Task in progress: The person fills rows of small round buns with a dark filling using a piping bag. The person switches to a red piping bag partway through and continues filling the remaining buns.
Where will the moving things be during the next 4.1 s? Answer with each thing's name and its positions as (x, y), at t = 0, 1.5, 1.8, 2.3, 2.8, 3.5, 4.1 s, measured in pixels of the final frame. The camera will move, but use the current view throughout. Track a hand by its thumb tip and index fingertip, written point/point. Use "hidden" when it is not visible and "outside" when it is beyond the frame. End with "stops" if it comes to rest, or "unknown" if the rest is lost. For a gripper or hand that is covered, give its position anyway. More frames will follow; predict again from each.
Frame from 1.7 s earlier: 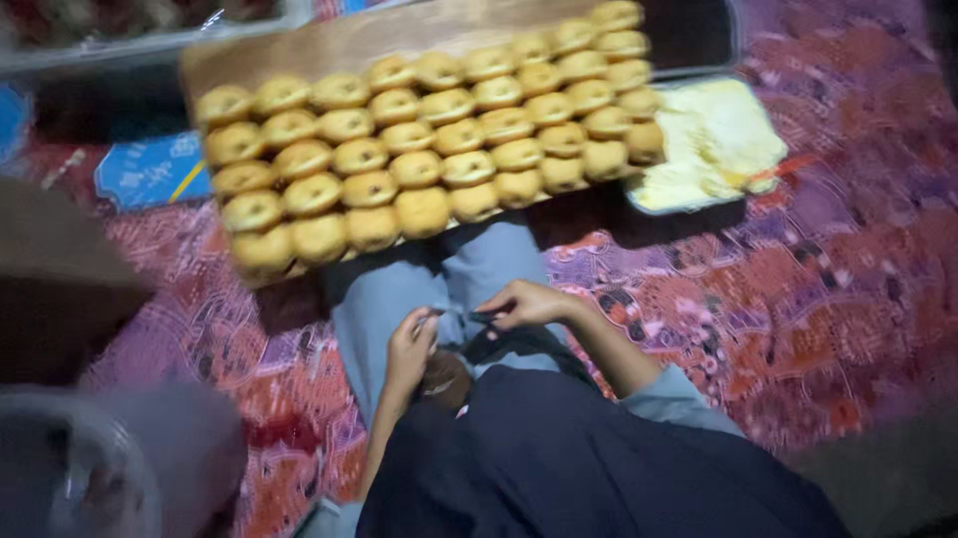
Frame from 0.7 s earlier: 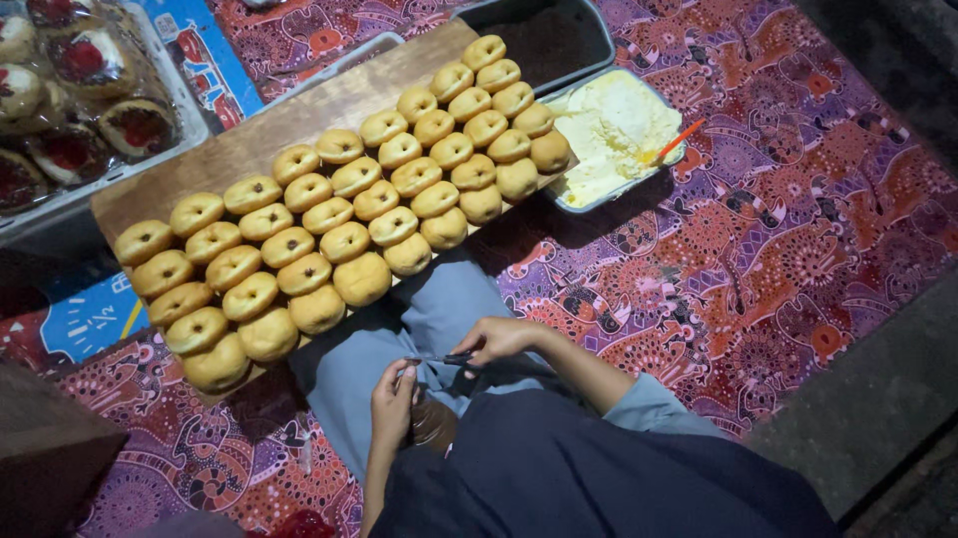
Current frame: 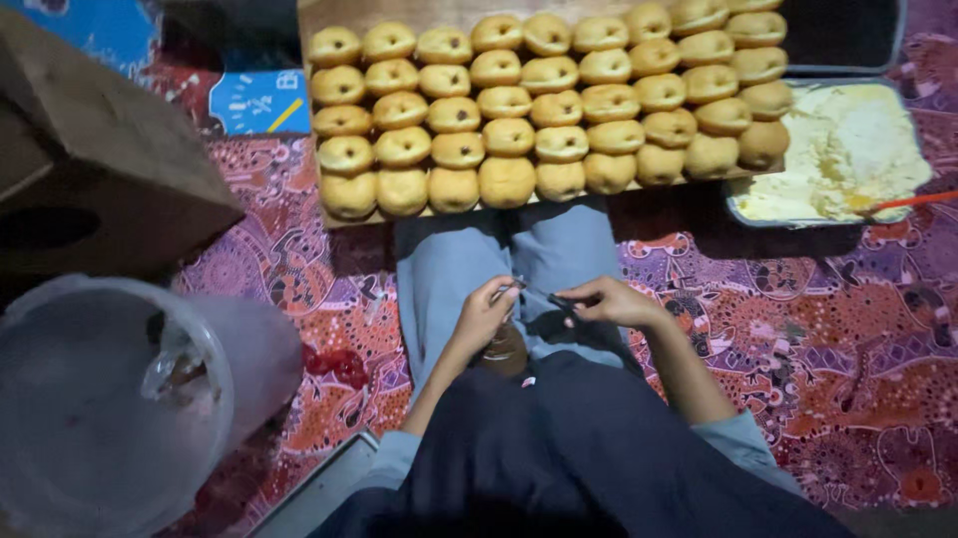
chocolate-filled piping bag: (504, 345) (500, 342) (500, 342) (506, 336) (464, 335) (482, 321) (583, 300)
small black-handled scissors: (558, 300) (545, 295) (547, 293) (520, 260) (348, 295) hidden hidden
left hand: (515, 293)/(521, 287) (513, 296)/(519, 292) (513, 294)/(519, 290) (513, 300)/(511, 285) (481, 332)/(476, 323) (487, 336)/(459, 312) (590, 309)/(575, 282)
right hand: (575, 315)/(555, 297) (570, 314)/(547, 296) (571, 306)/(551, 293) (539, 279)/(525, 259) (380, 274)/(354, 266) (482, 345)/(467, 322) (579, 280)/(574, 266)

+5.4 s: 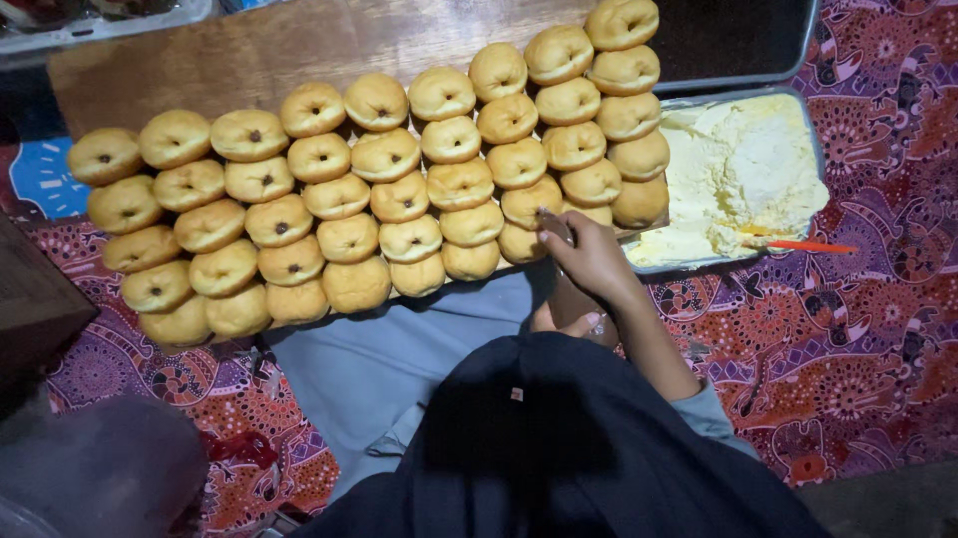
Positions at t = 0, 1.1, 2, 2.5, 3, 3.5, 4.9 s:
chocolate-filled piping bag: (573, 293) (578, 297) (572, 292) (574, 282) (565, 255) (561, 249) (585, 257)
left hand: (594, 311)/(582, 281) (598, 314)/(586, 278) (594, 310)/(587, 280) (596, 301)/(590, 268) (586, 265)/(580, 245) (578, 257)/(574, 236) (609, 277)/(596, 248)
right hand: (542, 236)/(555, 229) (542, 233)/(557, 219) (544, 228)/(562, 227) (538, 218)/(557, 207) (527, 192)/(551, 186) (531, 182)/(542, 179) (543, 199)/(567, 166)

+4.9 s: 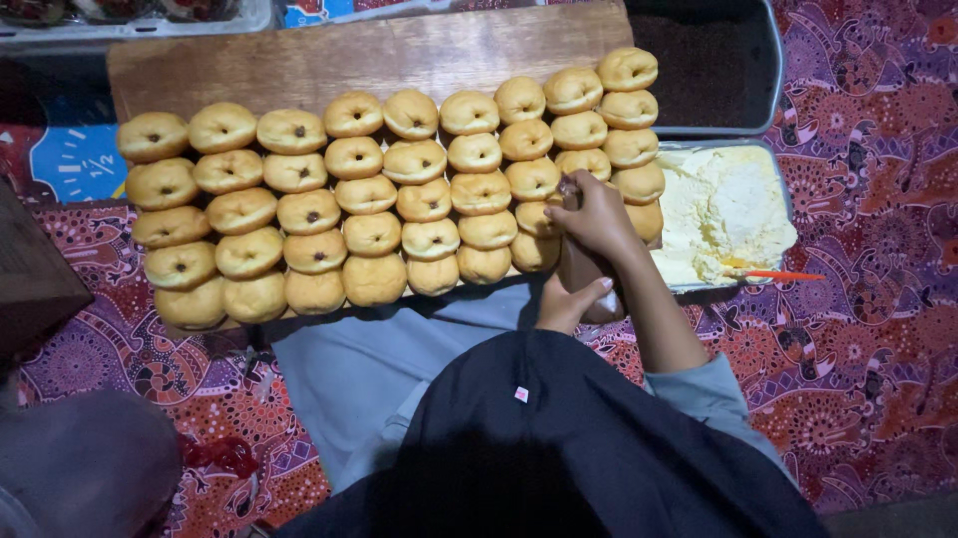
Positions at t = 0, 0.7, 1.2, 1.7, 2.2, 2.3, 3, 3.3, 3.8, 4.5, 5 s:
chocolate-filled piping bag: (584, 266) (598, 216) (595, 213) (599, 211) (601, 204) (600, 203) (592, 189) (592, 188) (598, 205) (623, 335) (616, 322)
left hand: (606, 283)/(593, 259) (624, 224)/(625, 217) (614, 214)/(624, 208) (617, 216)/(623, 206) (627, 214)/(627, 212) (624, 207)/(625, 207) (608, 190)/(612, 186) (604, 189)/(607, 188) (613, 207)/(612, 202) (634, 339)/(633, 331) (627, 323)/(626, 318)
right hand: (547, 211)/(568, 184) (552, 186)/(560, 170) (546, 177)/(553, 170) (547, 162)/(564, 165) (557, 170)/(564, 152) (549, 165)/(561, 143) (540, 151)/(557, 150) (540, 142)/(557, 143) (550, 158)/(555, 150) (612, 281)/(615, 272) (601, 270)/(601, 264)

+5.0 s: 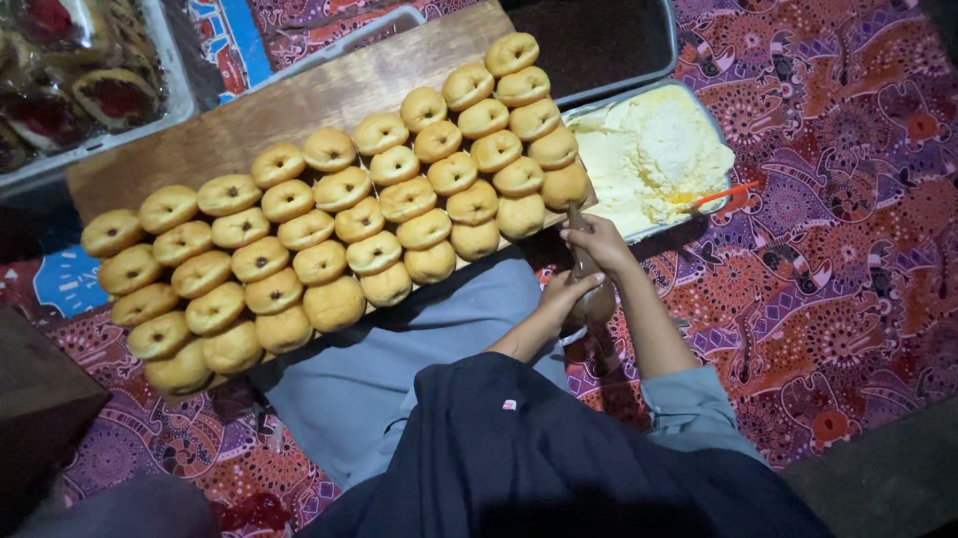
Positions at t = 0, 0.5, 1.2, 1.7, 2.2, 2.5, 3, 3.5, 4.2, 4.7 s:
chocolate-filled piping bag: (591, 281) (583, 275) (577, 280) (594, 266) (612, 238) (606, 234) (604, 232) (599, 230) (607, 228) (596, 205)
left hand: (598, 278)/(600, 275) (586, 260)/(590, 267) (578, 268)/(579, 271) (600, 262)/(598, 253) (624, 241)/(618, 231) (617, 234)/(613, 226) (610, 231)/(609, 222) (608, 233)/(608, 224) (619, 237)/(610, 224) (609, 204)/(603, 195)
right hand: (564, 236)/(564, 230) (564, 206)/(561, 219) (568, 209)/(571, 218) (569, 210)/(586, 196) (576, 197)/(584, 181) (572, 194)/(583, 186) (566, 177)/(573, 180) (568, 169)/(570, 173) (577, 183)/(587, 167) (562, 162)/(568, 148)

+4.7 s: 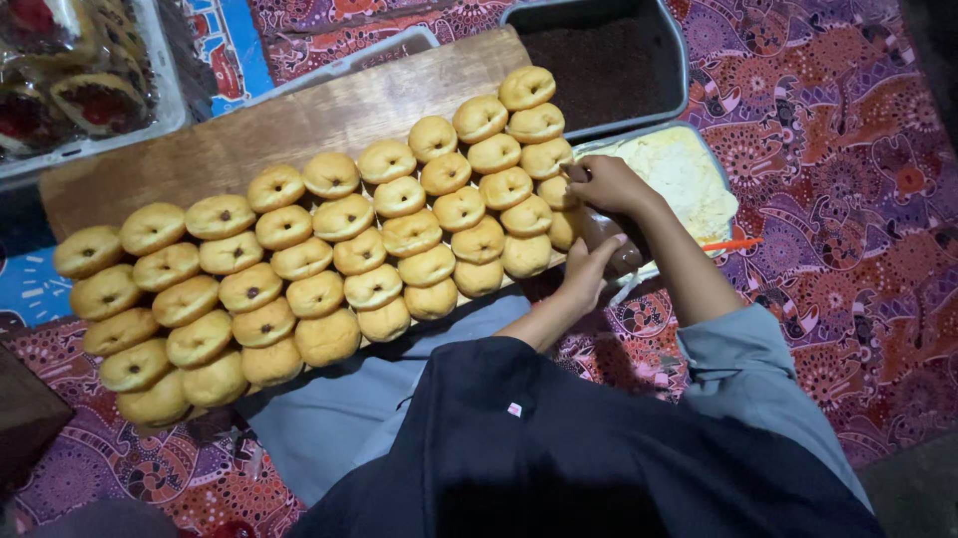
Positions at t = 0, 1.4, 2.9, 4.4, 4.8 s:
chocolate-filled piping bag: (605, 236) (599, 229) (606, 195) stops
left hand: (619, 238)/(611, 226) (610, 235)/(607, 227) (619, 192)/(615, 190) (625, 200)/(617, 191) (625, 198)/(619, 190)
right hand: (571, 191)/(577, 176) (569, 160)/(574, 162) (558, 150)/(575, 152) (566, 159)/(571, 144) (563, 151)/(573, 147)

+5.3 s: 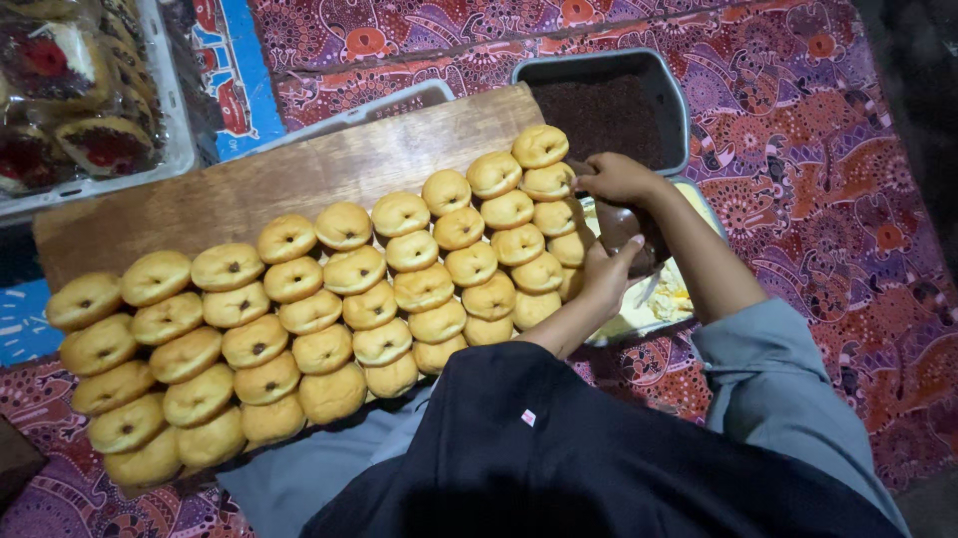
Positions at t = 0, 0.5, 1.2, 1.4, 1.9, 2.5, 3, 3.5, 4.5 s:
chocolate-filled piping bag: (621, 232) (608, 204) (611, 204) (612, 205) (619, 247) (403, 500) outside outside (209, 528)
left hand: (638, 240)/(631, 231) (625, 207)/(626, 208) (628, 205)/(628, 204) (629, 208)/(627, 207) (646, 270)/(607, 247) (414, 485)/(387, 443) (248, 515)/(236, 519) outside outside
right hand: (576, 186)/(587, 180) (557, 175)/(575, 172) (561, 163)/(573, 168) (561, 163)/(572, 167) (593, 208)/(584, 187) (360, 462)/(357, 448) outside (181, 529)/(170, 536) (255, 508)/(244, 499)

